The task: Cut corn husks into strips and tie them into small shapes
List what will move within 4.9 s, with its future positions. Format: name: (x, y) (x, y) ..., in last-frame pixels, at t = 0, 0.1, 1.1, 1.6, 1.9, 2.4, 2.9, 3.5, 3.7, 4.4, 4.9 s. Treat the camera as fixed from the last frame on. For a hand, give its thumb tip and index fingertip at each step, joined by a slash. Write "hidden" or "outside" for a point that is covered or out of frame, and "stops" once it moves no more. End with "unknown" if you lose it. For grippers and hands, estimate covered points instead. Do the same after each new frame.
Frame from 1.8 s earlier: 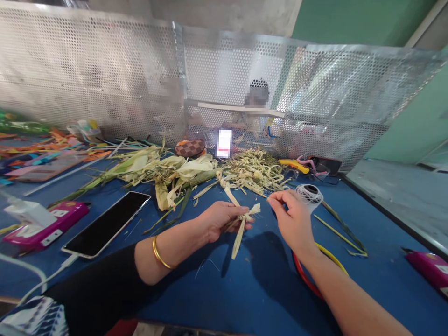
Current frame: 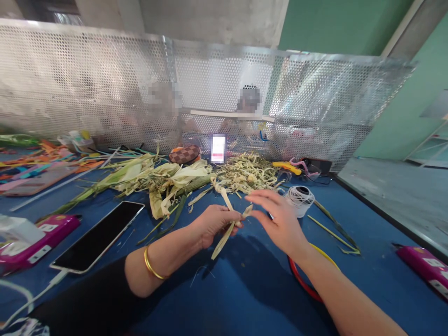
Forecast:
knotted corn husk shape: (235, 219) (235, 221) (235, 215) (230, 200) (233, 182) (233, 177) (239, 182) (239, 184) (239, 185) (248, 182) (267, 192)
red and yellow handled scissors: (295, 254) (295, 254) (295, 254) (297, 242) (299, 218) (267, 197) (264, 200) (262, 201) (262, 200) (279, 188) (288, 188)
left hand: (245, 219)/(242, 222) (245, 220)/(243, 223) (243, 214)/(239, 218) (236, 200)/(233, 202) (239, 179)/(236, 181) (237, 173)/(235, 175) (243, 181)/(242, 182) (244, 182)/(241, 183) (244, 183)/(242, 185) (253, 182)/(250, 184) (272, 193)/(265, 194)
right hand: (253, 209)/(247, 200) (245, 218)/(239, 216) (256, 215)/(251, 205) (323, 268)/(302, 237) (297, 233)/(284, 219) (258, 202)/(259, 200) (253, 201)/(253, 202) (250, 203)/(254, 209) (250, 200)/(256, 210) (268, 193)/(268, 187) (270, 190)/(276, 182)

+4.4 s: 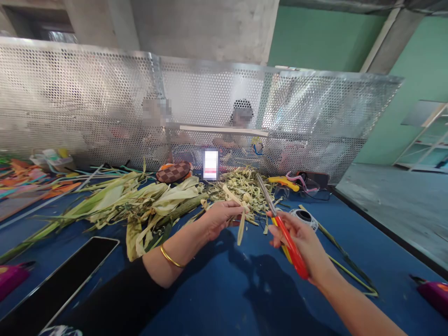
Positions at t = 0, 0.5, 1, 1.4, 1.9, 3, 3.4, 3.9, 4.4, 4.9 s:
knotted corn husk shape: (244, 209) (266, 226) (258, 219) (253, 215) (254, 217) (252, 217) (252, 217) (252, 218) (257, 214) (260, 222)
red and yellow handled scissors: (279, 223) (291, 226) (289, 226) (294, 239) (292, 239) (287, 238) (286, 239) (285, 238) (290, 221) (288, 229)
left hand: (249, 210)/(246, 212) (272, 229)/(263, 227) (260, 218)/(259, 221) (254, 214)/(256, 218) (256, 217)/(258, 222) (254, 216)/(254, 219) (253, 217)/(254, 219) (253, 217)/(254, 218) (262, 211)/(258, 212) (269, 223)/(265, 226)
right hand: (267, 228)/(266, 215) (269, 226)/(276, 210) (272, 227)/(274, 216) (280, 247)/(274, 235) (276, 247)/(269, 236) (275, 250)/(270, 239) (278, 256)/(271, 242) (271, 244)/(270, 241) (272, 227)/(275, 212) (271, 233)/(272, 217)

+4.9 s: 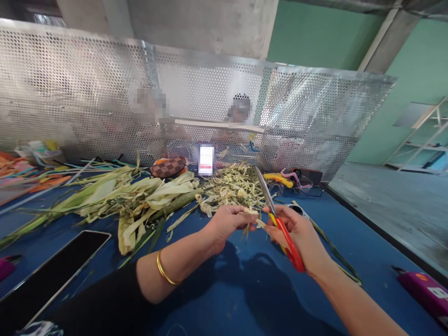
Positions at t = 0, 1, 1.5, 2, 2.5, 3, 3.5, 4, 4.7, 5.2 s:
knotted corn husk shape: (253, 217) (237, 193) (240, 194) (239, 193) (239, 193) (239, 194) (251, 202) (249, 204) (255, 219) (258, 218)
red and yellow handled scissors: (279, 222) (278, 230) (279, 231) (279, 231) (278, 231) (260, 251) (261, 261) (265, 264) stops
left hand: (262, 217)/(257, 220) (237, 188)/(236, 190) (244, 193)/(240, 195) (240, 193)/(238, 194) (240, 193)/(236, 194) (238, 190)/(236, 194) (251, 197)/(247, 202) (251, 199)/(243, 201) (257, 215)/(249, 222) (263, 221)/(254, 220)
right hand: (262, 227)/(264, 212) (268, 236)/(269, 224) (266, 234)/(266, 223) (267, 234)/(266, 225) (265, 235)/(264, 228) (265, 256)/(257, 239) (269, 268)/(260, 245) (257, 209)/(249, 214) (257, 226)/(260, 240) (257, 224)/(262, 238)

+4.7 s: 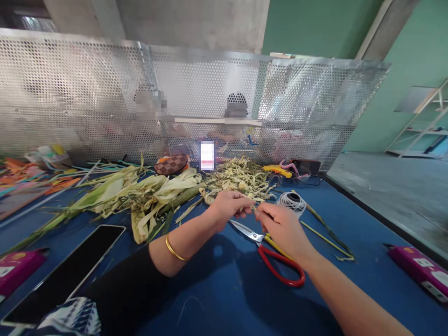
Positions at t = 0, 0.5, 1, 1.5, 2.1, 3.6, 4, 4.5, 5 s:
left hand: (257, 201)/(250, 208) (262, 206)/(254, 207) (262, 204)/(255, 212) (260, 203)/(255, 210) (260, 206)/(254, 213) (259, 201)/(255, 205) (258, 202)/(256, 206) stops
right hand: (257, 212)/(260, 224) (257, 210)/(261, 221) (257, 211)/(260, 222) (259, 212)/(262, 223) (260, 213)/(263, 223) (262, 202)/(259, 204) (262, 203)/(262, 205) (255, 210)/(257, 210) (259, 205)/(261, 205)

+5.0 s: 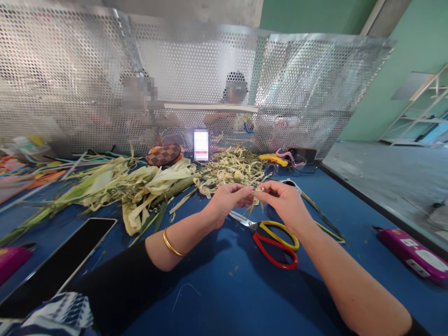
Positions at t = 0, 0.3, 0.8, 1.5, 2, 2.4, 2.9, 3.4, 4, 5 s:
left hand: (258, 192)/(253, 196) (259, 202)/(257, 201) (259, 202)/(256, 211) (258, 192)/(259, 205) (259, 209)/(256, 210) (255, 190)/(252, 192) (255, 193)/(250, 196) (249, 183)/(245, 192) (252, 186)/(249, 192) (229, 167)/(228, 169)
right hand: (254, 193)/(256, 193) (255, 193)/(255, 190) (256, 192)/(255, 197) (257, 191)/(260, 199) (257, 189)/(260, 198) (259, 184)/(257, 191) (252, 195)/(257, 202) (244, 199)/(248, 205) (248, 196)/(252, 204) (255, 215)/(258, 218)

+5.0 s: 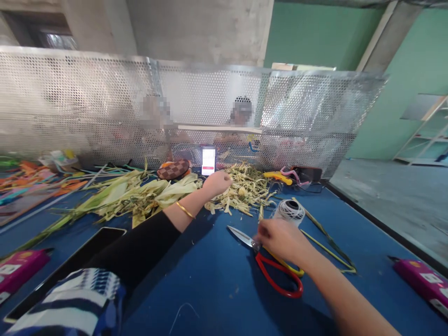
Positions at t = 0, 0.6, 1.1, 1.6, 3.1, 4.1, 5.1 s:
red and yellow handled scissors: (260, 251) (262, 253) (214, 255) (236, 219) (240, 289) (249, 221) (240, 231)
left hand: (235, 184)/(233, 186) (185, 216)/(191, 218) unknown
right hand: (259, 234)/(262, 237) (281, 263)/(263, 237) (228, 269)/(216, 248) (246, 224)/(243, 223) (254, 285)/(238, 277) (253, 228)/(249, 216) (239, 227)/(236, 226)

